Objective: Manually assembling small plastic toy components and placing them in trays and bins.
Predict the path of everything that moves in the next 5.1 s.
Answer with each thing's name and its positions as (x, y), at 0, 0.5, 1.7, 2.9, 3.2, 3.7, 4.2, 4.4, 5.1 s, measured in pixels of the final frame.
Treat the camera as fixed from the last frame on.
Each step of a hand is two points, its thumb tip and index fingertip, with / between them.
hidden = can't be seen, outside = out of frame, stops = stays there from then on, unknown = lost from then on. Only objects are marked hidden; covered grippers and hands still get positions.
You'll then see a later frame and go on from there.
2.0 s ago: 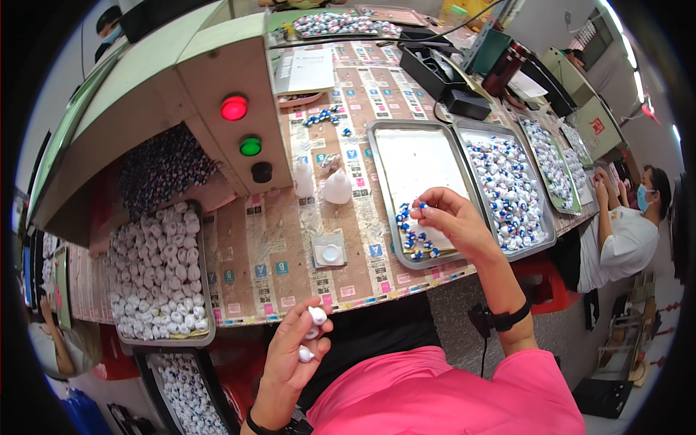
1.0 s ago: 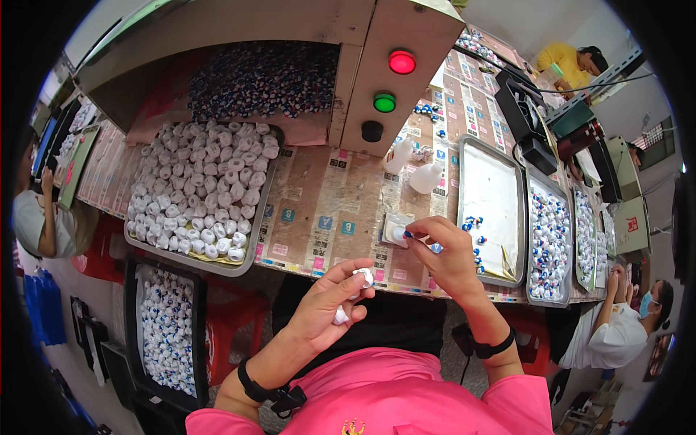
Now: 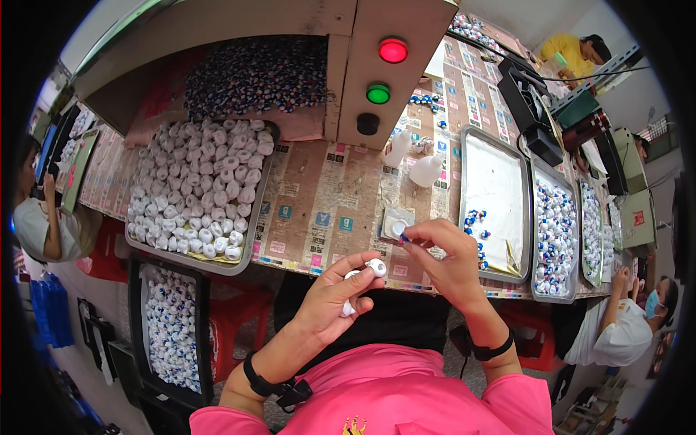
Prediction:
small blue toy body: (403, 237) (395, 271) (566, 246) hidden hidden hidden hidden hidden hidden
small blue toy body: hidden hidden hidden (437, 245) (401, 227) (400, 227) (402, 268) (398, 277) (550, 248)
white toy head: (376, 266) (382, 274) (568, 252) hidden hidden hidden hidden hidden hidden
white toy head: (351, 276) (356, 280) (353, 274) (366, 277) (363, 278) (370, 270) (386, 272) (386, 279) (551, 252)
white toy head: (347, 309) (351, 312) (330, 313) (337, 313) (335, 315) (342, 310) (356, 312) (358, 315) (348, 302)
left hand: (367, 272)/(374, 254) (374, 276)/(381, 262) (348, 267)/(364, 261) (358, 275)/(367, 262) (354, 276)/(363, 263) (362, 272)/(369, 256) (380, 278)/(386, 257) (383, 286)/(389, 264) (350, 277)/(367, 267)
right hand: (411, 246)/(411, 234) (403, 281)/(402, 267) (563, 249)/(568, 245) (445, 251)/(445, 239) (410, 236)/(410, 227) (410, 236)/(411, 228) (410, 274)/(409, 263) (407, 280)/(405, 271) (549, 249)/(551, 248)

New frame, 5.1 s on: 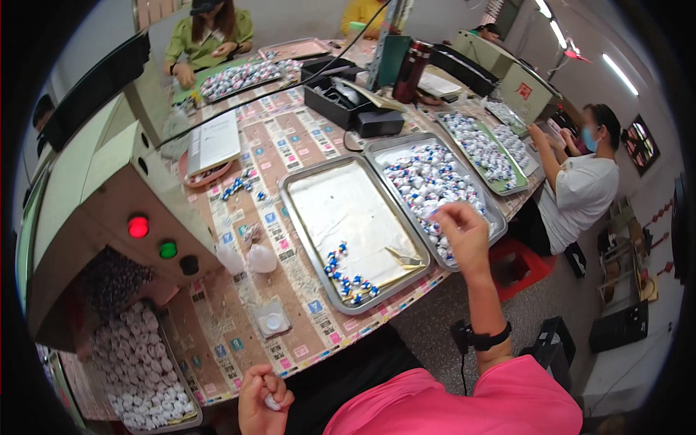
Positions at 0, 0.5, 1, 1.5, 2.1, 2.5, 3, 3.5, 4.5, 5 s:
small blue toy body: hidden hidden hidden hidden hidden hidden (343, 250) (316, 325) (278, 316) (286, 350)
white toy head: (272, 402) (279, 383) (231, 371) (210, 336) (191, 296) (192, 308) (263, 379) (272, 366) (266, 377) (277, 368)
left hand: (260, 384)/(266, 369) (278, 385)/(273, 367) (215, 355)/(223, 348) (192, 271)/(193, 284) (182, 253)/(186, 278) (184, 285)/(189, 290) (254, 377)/(261, 366) (256, 369)/(265, 352) (264, 386)/(260, 364) (273, 378)/(268, 360)
right hand: (435, 219)/(436, 217) (439, 217)/(441, 201) (430, 224)/(428, 212) (379, 319)/(375, 312) (393, 322)/(391, 316) (382, 303)/(377, 295) (348, 251)/(345, 244) (322, 326)/(314, 316) (287, 316)/(280, 312) (294, 352)/(287, 342)

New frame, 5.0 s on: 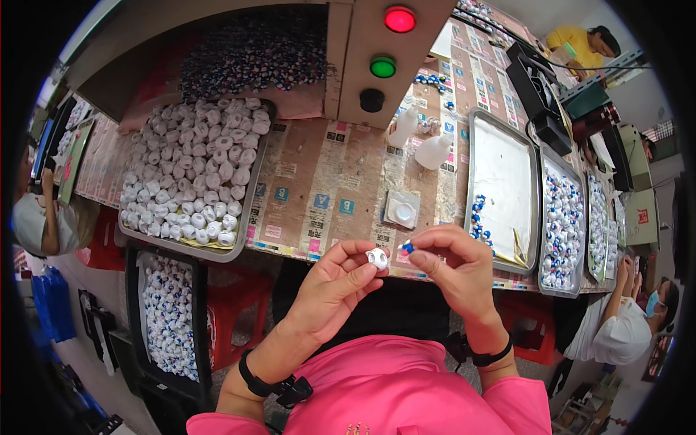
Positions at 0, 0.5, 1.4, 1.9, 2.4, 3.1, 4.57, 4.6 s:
small blue toy body: (407, 248) (396, 270) (573, 252) hidden hidden hidden hidden hidden
white toy head: (377, 259) (384, 268) (574, 257) hidden hidden hidden hidden hidden
left hand: (368, 266)/(371, 245) (381, 281)/(378, 255) (277, 234)/(279, 208) (194, 219)/(191, 201) (187, 194)/(184, 177) (159, 192)/(120, 175) (140, 183)/(132, 170) (140, 183)/(131, 170)
right hand: (414, 255)/(416, 241) (401, 278)/(401, 265) (571, 255)/(576, 250) (557, 258)/(563, 253) (545, 249)/(546, 243) (498, 264)/(498, 260) (420, 286)/(419, 280) (419, 287)/(418, 280)

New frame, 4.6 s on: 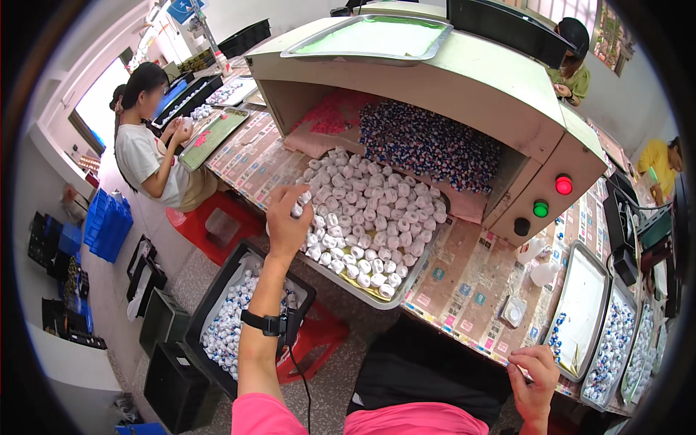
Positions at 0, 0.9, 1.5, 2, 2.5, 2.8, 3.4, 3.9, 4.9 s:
handful of white toy heads: (300, 203) (355, 194) (369, 232) (409, 281) (452, 350) (452, 356) (454, 350) (446, 345) (444, 349)
round translucent glue bottle: (544, 273) (544, 273) (544, 273) (544, 273) (544, 273) (542, 274) (546, 331) (536, 333) (535, 332)
left hand: (308, 204)/(306, 189) (365, 194)/(364, 174) (362, 208)/(373, 197) (410, 257)/(428, 244) (458, 331)/(473, 322) (459, 335)/(475, 329) (461, 327)/(473, 325) (453, 323)/(469, 323) (452, 329)/(468, 331)
right hand: (511, 366)/(514, 360) (512, 370)/(516, 363) (521, 373)/(527, 368) (555, 337)/(560, 329) (546, 300)/(562, 275) (535, 282)/(544, 266) (533, 337)/(546, 316) (526, 344)/(538, 326) (527, 342)/(536, 323)

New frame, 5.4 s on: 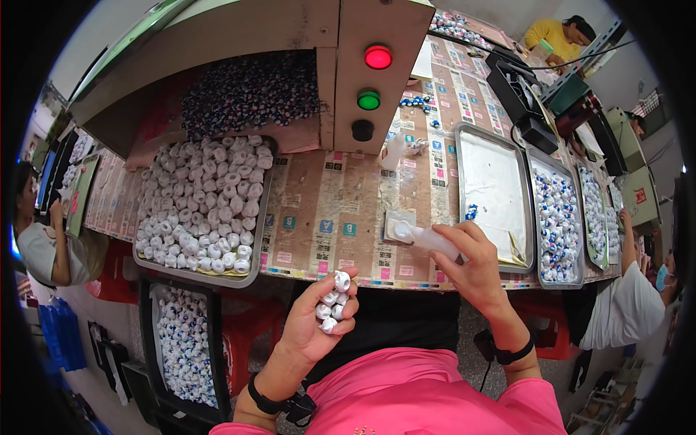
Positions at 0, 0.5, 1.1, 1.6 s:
handful of white toy heads: (333, 302) (329, 301) (327, 302) (355, 306)
round translucent glue bottle: (437, 243) (433, 189) (424, 161) (424, 161)
left hand: (329, 278)/(352, 271) (325, 276)/(349, 270) (323, 281)/(347, 275) (351, 283)/(372, 277)
right hand: (440, 256)/(440, 229) (430, 204)/(431, 181) (434, 176)/(439, 148) (479, 219)/(476, 208)

